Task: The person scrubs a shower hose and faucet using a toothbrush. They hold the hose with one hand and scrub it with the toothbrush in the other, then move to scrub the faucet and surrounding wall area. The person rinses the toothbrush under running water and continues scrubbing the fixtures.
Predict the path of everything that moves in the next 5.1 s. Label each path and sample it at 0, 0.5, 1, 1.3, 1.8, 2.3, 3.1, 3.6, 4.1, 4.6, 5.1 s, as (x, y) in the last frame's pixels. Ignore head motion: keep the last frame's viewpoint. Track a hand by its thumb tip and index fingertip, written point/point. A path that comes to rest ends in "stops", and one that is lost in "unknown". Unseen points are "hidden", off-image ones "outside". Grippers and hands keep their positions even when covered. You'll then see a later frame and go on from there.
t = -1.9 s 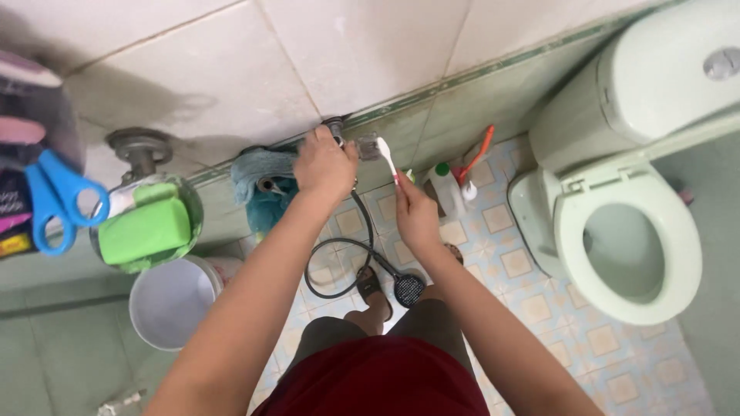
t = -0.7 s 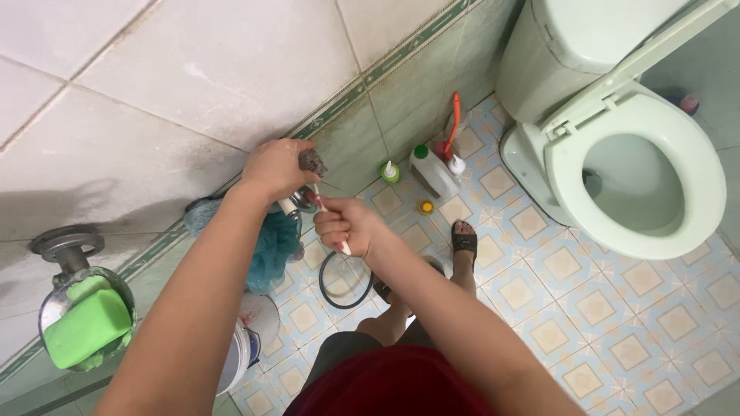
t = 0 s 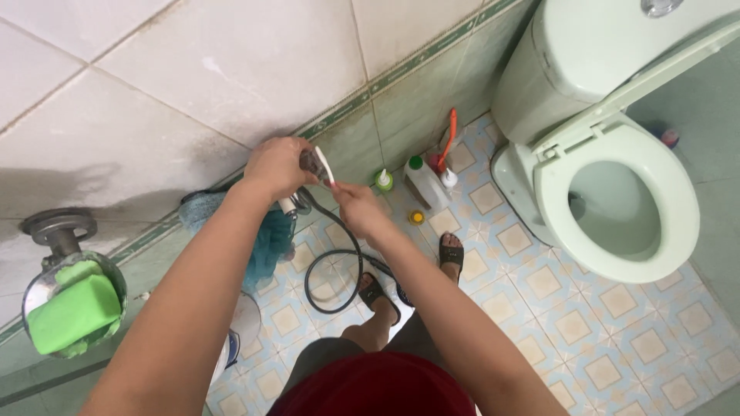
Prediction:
white and pink toothbrush: (332, 180) (349, 190) (329, 191) (328, 184) (337, 155) (340, 144) (365, 181) (352, 167) (358, 196) (318, 181) (311, 191)
left hand: (315, 183)/(310, 155) (315, 183)/(309, 155) (288, 179)/(269, 162) (296, 175)/(273, 156) (329, 169)/(345, 175) (303, 159)/(314, 153) (298, 162)/(312, 163) (300, 160)/(323, 155) (293, 160)/(317, 166) (303, 211)/(318, 199) (248, 188)/(286, 172)
right hand: (333, 187)/(326, 185) (356, 198)/(355, 194) (335, 205)/(333, 192) (334, 197)/(333, 188) (339, 158)/(336, 150) (350, 143)/(349, 143) (356, 174)/(347, 188) (343, 160)/(337, 182) (346, 186)/(349, 195) (330, 179)/(335, 181) (327, 191)/(327, 191)

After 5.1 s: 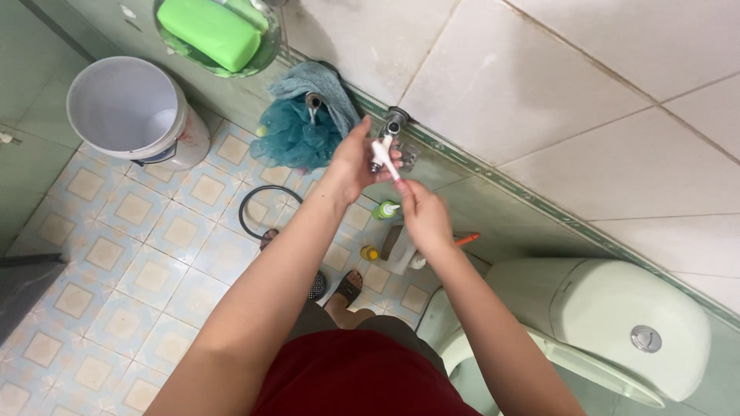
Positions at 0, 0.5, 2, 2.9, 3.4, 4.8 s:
white and pink toothbrush: (393, 172) (407, 153) (417, 161) (428, 160) (412, 155) (410, 156)
left hand: (366, 117)/(395, 143) (387, 121)/(379, 138) (386, 149)/(375, 128) (387, 152)/(376, 129) stops
right hand: (402, 186)/(398, 184) (411, 162)/(403, 173) (425, 176)/(425, 155) (450, 181)/(427, 155) (426, 170)/(429, 178) (419, 165)/(420, 172)

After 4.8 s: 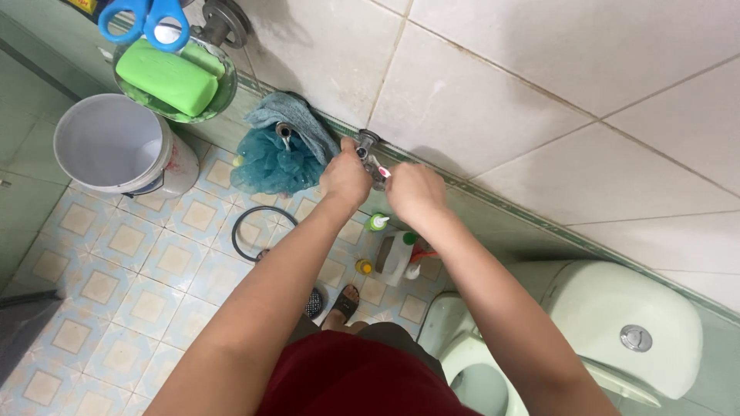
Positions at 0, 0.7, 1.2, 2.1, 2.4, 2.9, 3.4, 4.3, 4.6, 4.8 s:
white and pink toothbrush: (383, 172) (384, 168) (317, 158) (355, 160) (361, 161) (353, 159) (343, 181) (336, 188) (349, 197) (355, 184)
left hand: (364, 171)/(351, 146) (367, 162)/(352, 149) (320, 158)/(323, 170) (346, 173)/(355, 167) (354, 168)/(361, 173) (346, 169)/(351, 172) (338, 188)/(342, 187) (341, 188)/(348, 198) (342, 174)/(350, 177) (331, 170)/(338, 173)
right hand: (392, 181)/(394, 188) (390, 189)/(386, 192) (350, 189)/(358, 183) (348, 193)/(389, 144) (348, 194)/(388, 145) (345, 188)/(389, 152) (347, 186)/(387, 154) (327, 210)/(320, 216) (348, 209)/(341, 219) (360, 199)/(356, 216)

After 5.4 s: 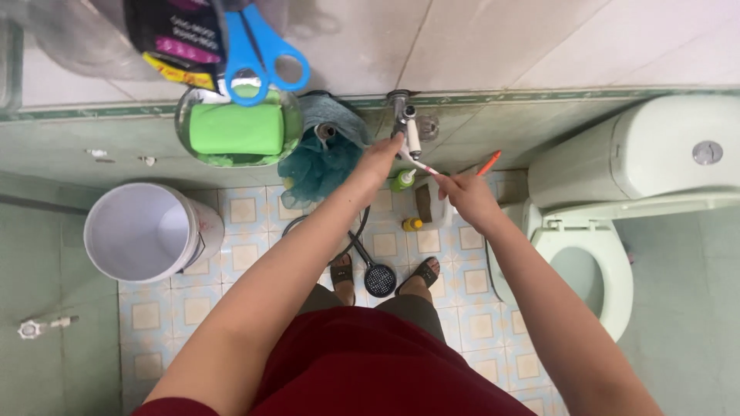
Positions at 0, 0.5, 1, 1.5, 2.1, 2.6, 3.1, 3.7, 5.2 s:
white and pink toothbrush: (429, 170) (416, 168) (446, 183) (413, 180) (402, 165) (417, 157) (425, 157) (428, 150) (411, 168)
left hand: (399, 135)/(400, 141) (410, 122)/(408, 143) (404, 143)/(398, 143) (406, 122)/(400, 130) (409, 118)/(406, 126) (406, 140)/(402, 138) (397, 138)/(393, 136) (421, 102)/(410, 119) (423, 111)/(404, 128)
right hand: (438, 174)/(442, 197) (422, 176)/(428, 189) (453, 198)/(457, 199) (416, 205)/(414, 193) (403, 196)/(403, 176) (419, 161)/(417, 173) (430, 163)/(426, 171) (442, 160)/(435, 152) (415, 173)/(404, 176)

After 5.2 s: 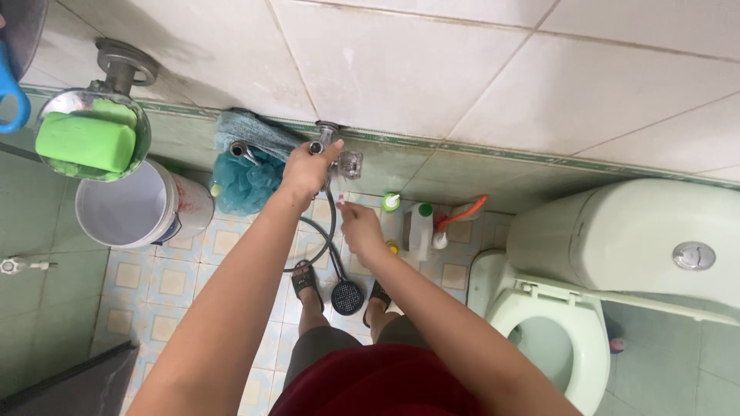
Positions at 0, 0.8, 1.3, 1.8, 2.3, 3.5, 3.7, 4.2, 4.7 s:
white and pink toothbrush: (341, 198) (333, 195) (336, 185) (345, 190) (337, 198) (369, 176) (361, 179) (375, 191) (384, 196)
left hand: (341, 144)/(330, 157) (341, 141)/(320, 146) (342, 140)/(319, 143) (343, 139)/(325, 145) (341, 136)/(316, 132) (346, 144)/(309, 136) (345, 141)/(318, 136) (344, 141)/(322, 140) (342, 139)/(333, 143)
right hand: (341, 204)/(334, 203) (322, 214)/(325, 197) (341, 191)/(339, 179) (349, 197)/(345, 199) (330, 205)/(320, 199) (366, 179)/(364, 174) (361, 184)/(363, 182) (378, 209)/(377, 191) (389, 216)/(385, 198)

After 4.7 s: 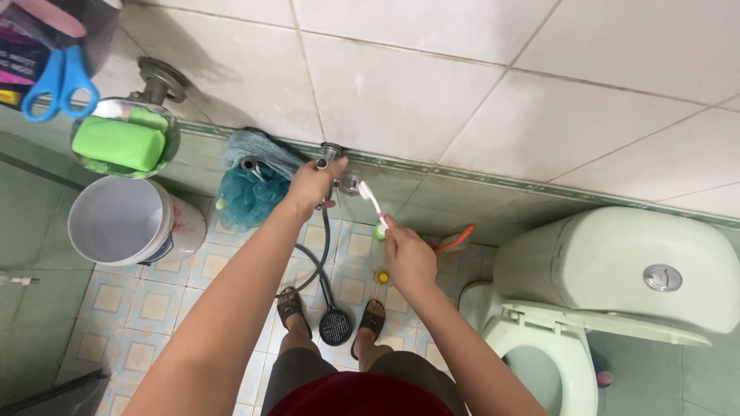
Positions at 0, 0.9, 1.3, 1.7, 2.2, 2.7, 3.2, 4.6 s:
white and pink toothbrush: (380, 215) (346, 189) (356, 188) (359, 162) (377, 168) (367, 168) (363, 174) (360, 236)
left hand: (344, 162)/(335, 166) (328, 199)/(316, 156) (329, 198)/(318, 162) (328, 197)/(318, 163) (326, 198)/(321, 163) (327, 200)/(320, 163) (329, 201)/(321, 164) (344, 209)/(359, 216)
right hand: (385, 233)/(382, 217) (357, 204)/(350, 181) (364, 203)/(357, 186) (373, 170)/(365, 161) (390, 178)/(378, 164) (379, 176)/(372, 166) (368, 175)/(371, 177) (356, 233)/(351, 232)

